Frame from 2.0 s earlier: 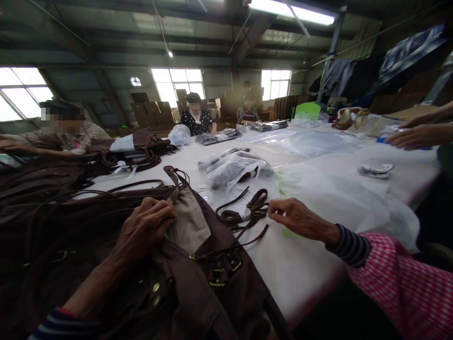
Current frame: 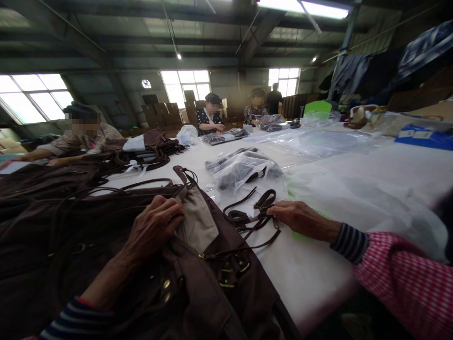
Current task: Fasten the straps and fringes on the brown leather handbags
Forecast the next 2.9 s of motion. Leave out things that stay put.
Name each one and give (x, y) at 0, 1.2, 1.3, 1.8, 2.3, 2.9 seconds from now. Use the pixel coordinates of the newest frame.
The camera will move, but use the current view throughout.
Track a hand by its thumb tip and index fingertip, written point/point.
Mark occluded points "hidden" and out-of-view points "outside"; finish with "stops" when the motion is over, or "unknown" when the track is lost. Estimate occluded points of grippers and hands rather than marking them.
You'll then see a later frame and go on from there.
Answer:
brown leather handbag with brass buckles: (200, 274) (175, 284) (174, 282) (170, 282) (171, 282) (174, 279)
bundled brown shoulder strap: (255, 212) hidden hidden (205, 204) (204, 204) (210, 199)
left hand: (184, 217)/(182, 219) (170, 213)/(175, 216) (170, 213)/(174, 217) (172, 212)/(175, 218) stops
right hand: (278, 214)/(268, 219) (196, 222)/(194, 225) (195, 221)/(194, 225) (189, 219)/(189, 228) (190, 218)/(189, 229) (187, 219)/(183, 222)

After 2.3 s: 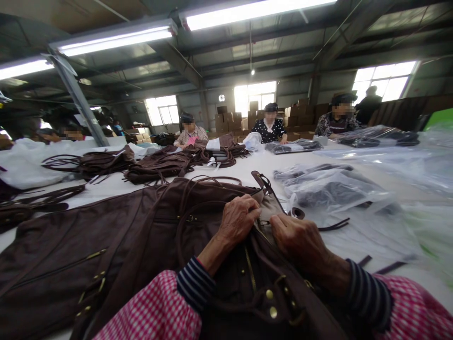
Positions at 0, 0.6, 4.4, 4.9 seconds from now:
brown leather handbag with brass buckles: (258, 278) (258, 276) (280, 270) (266, 297)
left hand: (259, 210)/(261, 215) (261, 212)/(264, 218) (282, 217)/(275, 217) (276, 223)/(279, 226)
right hand: (280, 223)/(276, 233) (270, 221)/(266, 223) (280, 212)/(282, 216) (278, 218)/(284, 224)

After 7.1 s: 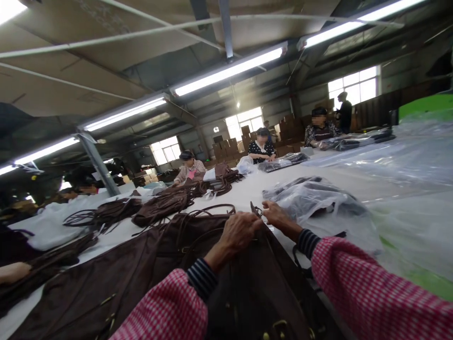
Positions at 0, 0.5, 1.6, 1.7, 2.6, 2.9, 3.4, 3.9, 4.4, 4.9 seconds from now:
brown leather handbag with brass buckles: (248, 288) (252, 257) (260, 298) (258, 297) (258, 293) (259, 297) (259, 307) (240, 316) (241, 334) (241, 339)
right hand: (264, 211)/(261, 205) (253, 207)/(250, 208) (266, 214)/(264, 216) (265, 215)/(263, 214) (270, 227)/(266, 228) (291, 260)/(286, 265) (294, 267)/(288, 269) (290, 261)/(286, 259) (308, 258)/(307, 259) (328, 337)/outside

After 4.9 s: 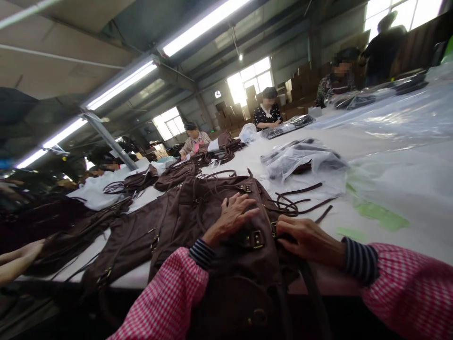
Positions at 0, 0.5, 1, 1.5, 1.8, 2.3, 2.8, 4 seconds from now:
brown leather handbag with brass buckles: (230, 241) (220, 244) (219, 238) (217, 236) (219, 231) (225, 224) (223, 226) (233, 243)
left hand: (260, 214)/(259, 205) (279, 254)/(265, 212) (272, 262)/(286, 253) (272, 261)/(285, 256) (268, 251)/(272, 255) (255, 240)/(255, 246) (253, 244)/(258, 248) (264, 201)/(266, 195)
right hand: (282, 237)/(281, 239) (282, 228)/(282, 234) (286, 230)/(279, 231) (282, 223)/(282, 229) (276, 223)/(278, 227) (271, 219)/(273, 223) (270, 223)/(272, 228) (273, 212)/(274, 221)

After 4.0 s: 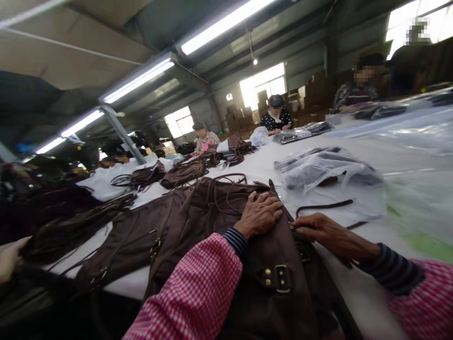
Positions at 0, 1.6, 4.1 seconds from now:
brown leather handbag with brass buckles: (244, 260) (228, 233) hidden
brown leather handbag with brass buckles: (127, 244) (141, 241) (224, 237)
left hand: (282, 214)/(284, 207) (155, 264)/(150, 252) (178, 230)/(168, 218)
right hand: (295, 230)/(296, 240) (244, 239)/(232, 226) (266, 198)/(267, 206)

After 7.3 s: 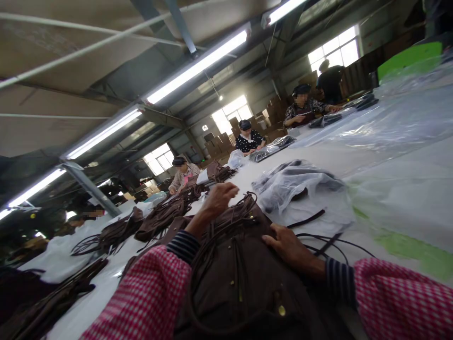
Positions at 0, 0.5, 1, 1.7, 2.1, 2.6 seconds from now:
brown leather handbag with brass buckles: (234, 276) (241, 264) (248, 264) (241, 259) (248, 266) (250, 269)
left hand: (239, 192)/(240, 196) (234, 193)/(230, 193) (241, 204)/(241, 201) (224, 183)/(230, 192) (227, 183)/(229, 188) (226, 187)/(227, 189)
right hand: (264, 237)/(271, 240) (265, 238)/(269, 239) (253, 200)/(253, 200) (222, 185)/(232, 187) (229, 191)/(235, 193) (250, 198)/(253, 202)

